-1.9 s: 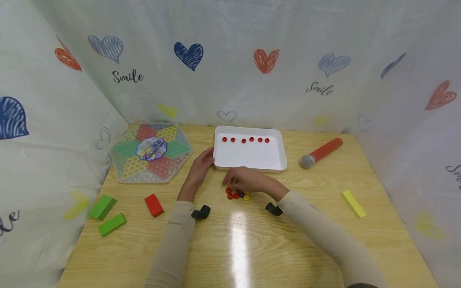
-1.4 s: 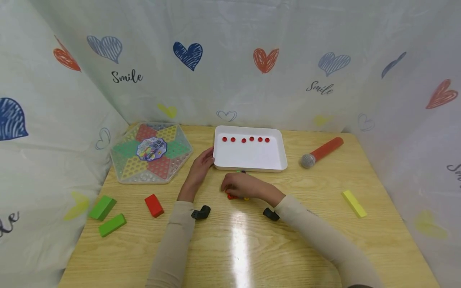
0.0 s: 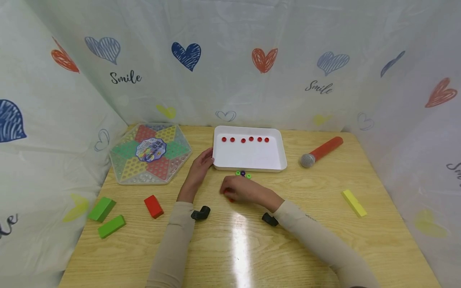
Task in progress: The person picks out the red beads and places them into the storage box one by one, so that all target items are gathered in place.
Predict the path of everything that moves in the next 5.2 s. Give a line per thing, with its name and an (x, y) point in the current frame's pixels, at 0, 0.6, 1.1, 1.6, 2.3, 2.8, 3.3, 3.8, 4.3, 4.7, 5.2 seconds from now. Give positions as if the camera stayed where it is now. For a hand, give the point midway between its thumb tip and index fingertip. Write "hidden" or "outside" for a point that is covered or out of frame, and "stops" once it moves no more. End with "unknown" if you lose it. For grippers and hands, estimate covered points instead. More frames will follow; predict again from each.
red bead: hidden (225, 176) (226, 157) (230, 147) (229, 144) (226, 144) stops
right hand: (219, 195) (219, 177) (221, 158) (225, 147) (225, 144) (222, 144) (222, 142) (223, 144) (223, 168) (228, 187) (232, 194)

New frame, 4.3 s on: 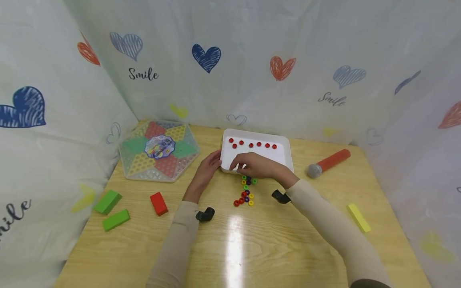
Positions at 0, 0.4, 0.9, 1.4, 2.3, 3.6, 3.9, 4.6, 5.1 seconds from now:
red bead: (243, 194) (243, 194) (243, 194) (243, 195) (244, 192) (243, 156) (243, 151) (243, 146) (243, 146)
right hand: (232, 171) (236, 191) (238, 198) (239, 201) (240, 196) (241, 158) (241, 153) (240, 146) (239, 147)

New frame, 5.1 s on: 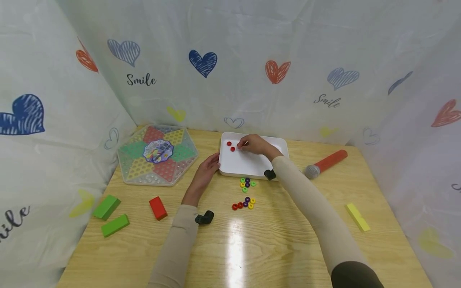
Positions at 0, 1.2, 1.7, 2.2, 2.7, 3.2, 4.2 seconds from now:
red bead: (235, 207) (235, 207) (235, 207) (235, 207) (235, 207) (235, 206) (243, 176)
right hand: (237, 150) (245, 151) (239, 181) (232, 202) (230, 208) (228, 209) (239, 178)

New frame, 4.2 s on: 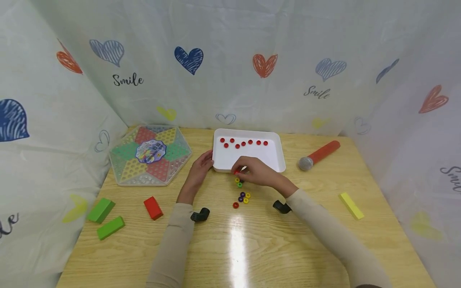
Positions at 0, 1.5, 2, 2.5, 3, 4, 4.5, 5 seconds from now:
red bead: (236, 172) (248, 147) stops
right hand: (232, 174) (244, 147) (246, 148) (246, 146) (239, 164) (233, 210) stops

